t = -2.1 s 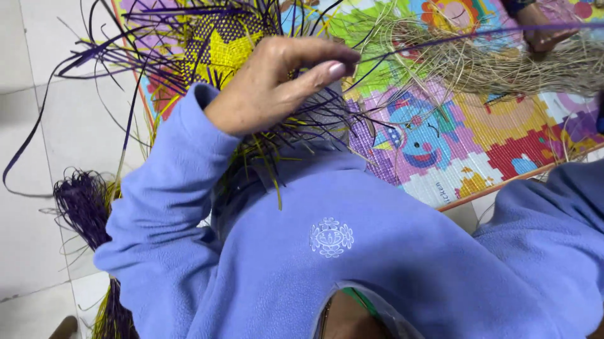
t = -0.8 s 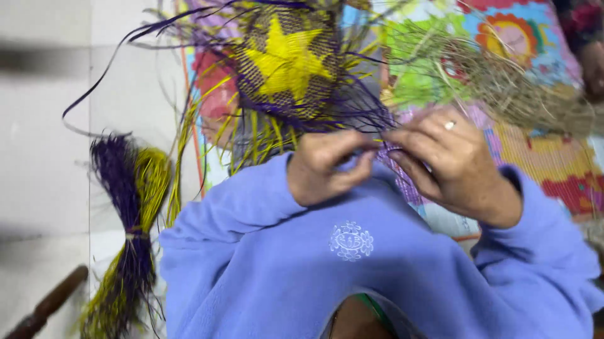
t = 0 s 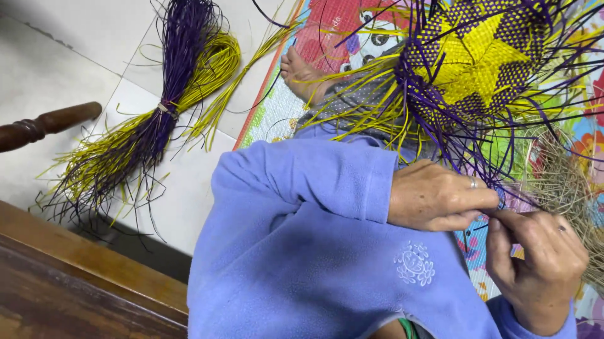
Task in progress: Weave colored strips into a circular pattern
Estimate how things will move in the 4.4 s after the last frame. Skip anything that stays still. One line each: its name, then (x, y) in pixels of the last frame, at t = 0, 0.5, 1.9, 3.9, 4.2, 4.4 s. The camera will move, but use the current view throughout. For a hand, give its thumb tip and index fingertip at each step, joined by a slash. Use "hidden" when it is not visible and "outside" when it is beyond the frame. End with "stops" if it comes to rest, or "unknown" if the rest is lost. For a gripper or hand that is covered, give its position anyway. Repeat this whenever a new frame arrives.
single long purple strip: (498, 207) (508, 201) (503, 207) outside (499, 214) (493, 215)
left hand: (470, 215)/(485, 202) (469, 212)/(490, 200) (480, 222)/(478, 209) (474, 212)/(461, 211) (487, 211)/(484, 210) (484, 212)/(481, 211)
right hand: (501, 217)/(497, 212) (494, 210)/(496, 207) (507, 222)/(513, 212) outside (509, 231)/(508, 217) (498, 227)/(507, 214)

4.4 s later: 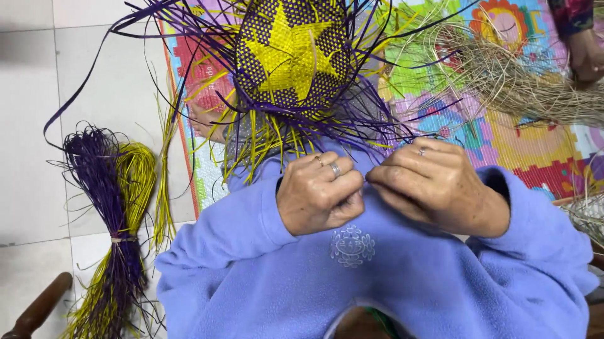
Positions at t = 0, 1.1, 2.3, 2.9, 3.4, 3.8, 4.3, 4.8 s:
purple and yellow woven piece with star pattern: (291, 55) (291, 55) (291, 55) (304, 42) outside outside outside (333, 24)
single long purple strip: (365, 181) hidden (406, 157) hidden hidden hidden hidden hidden
left hand: (357, 182)/(351, 185) (294, 206)/(287, 210) (198, 140)/(214, 141) (272, 68)/(270, 69) (314, 51)/(317, 18) (261, 129)/(265, 133) (101, 163)/(108, 151) (186, 156)/(189, 152)
right hand: (378, 186)/(374, 173) (470, 139)/(451, 133) (434, 165)/(412, 153) (259, 124)/(272, 20) (377, 4)/outside unknown

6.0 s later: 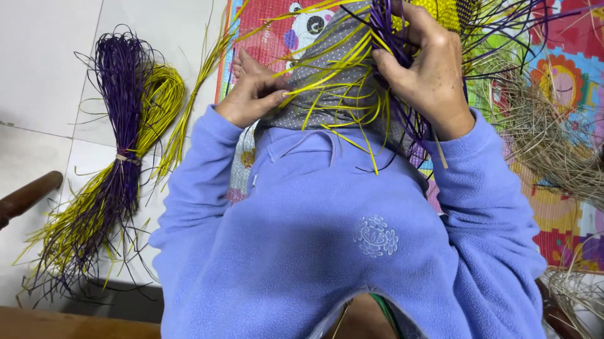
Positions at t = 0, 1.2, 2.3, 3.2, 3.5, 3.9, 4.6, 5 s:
purple and yellow woven piece with star pattern: (429, 19) (411, 30) (426, 20) (420, 24) (423, 27) (421, 16) stops
single long purple strip: hidden (434, 34) (242, 94) (254, 77) (256, 77) (264, 91) (271, 123) hidden
left hand: (284, 98)/(288, 93) (253, 113)/(256, 109) (183, 124)/(185, 120) (213, 109)/(231, 123) (187, 111)/(212, 130) (240, 119)/(243, 103) (276, 119)/(275, 121) (224, 79)/(225, 79)
right hand: (386, 57)/(393, 6) (435, 46)/(434, 8) (280, 89)/(277, 83) (288, 76)/(285, 72) (294, 73)/(288, 67) (287, 89)/(286, 81) (280, 118)/(283, 111) (290, 131)/(290, 111)

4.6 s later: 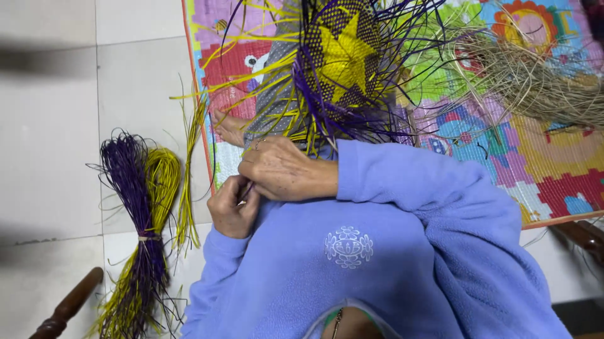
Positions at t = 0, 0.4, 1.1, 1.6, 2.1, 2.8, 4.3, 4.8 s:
purple and yellow woven piece with star pattern: (343, 55) (343, 55) (344, 66) (339, 68) (340, 72) (339, 75) (331, 69) (321, 76)
left hand: (252, 181)/(251, 184) (195, 166)/(196, 166) (263, 98)/(271, 86) (284, 78)/(293, 69) (289, 80)/(294, 65) (291, 76)/(299, 71) (287, 85)/(279, 88) (257, 87)/(264, 86)
right hand: (253, 181)/(253, 175) (255, 200)/(249, 184) (347, 85)/(332, 83) (324, 75)/(316, 85) (321, 73)/(327, 80) (318, 70)/(317, 68) (307, 76)/(312, 76) (296, 81)/(302, 80)

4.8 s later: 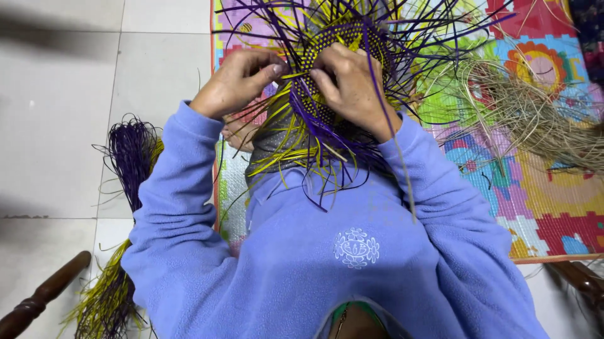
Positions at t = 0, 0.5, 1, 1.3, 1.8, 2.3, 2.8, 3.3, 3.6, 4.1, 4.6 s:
left hand: (277, 76)/(284, 76) (266, 79)/(280, 81) (243, 40)/(254, 69) (279, 75)/(275, 78) (286, 79)/(286, 80) (287, 77)/(287, 83) (278, 67)/(284, 86) (268, 61)/(274, 83) (261, 50)/(271, 82) (251, 56)/(262, 87) (287, 79)/(290, 81)

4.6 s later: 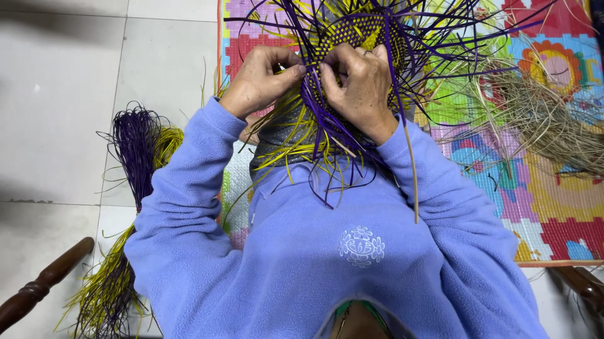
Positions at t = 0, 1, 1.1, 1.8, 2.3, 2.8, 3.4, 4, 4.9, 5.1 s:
purple and yellow woven piece with star pattern: (359, 64) (356, 61) (349, 69) (357, 67) (354, 69) (355, 73) (358, 73) (359, 77) (357, 69) (356, 67)
left hand: (296, 72)/(299, 74) (298, 71)/(299, 78) (299, 72)/(298, 80) (300, 73)/(297, 79) (302, 72)/(305, 81) (304, 74)/(306, 80) (304, 73)/(304, 72) (309, 70)/(306, 78) stops
right hand: (326, 64)/(333, 70) (320, 87)/(310, 66) (322, 63)/(317, 57) (315, 61)/(314, 59) (316, 75)/(315, 68) (319, 75)/(312, 70) (318, 67)/(315, 55) (322, 70)/(321, 66) (318, 82)/(323, 79) (312, 94)/(322, 78)

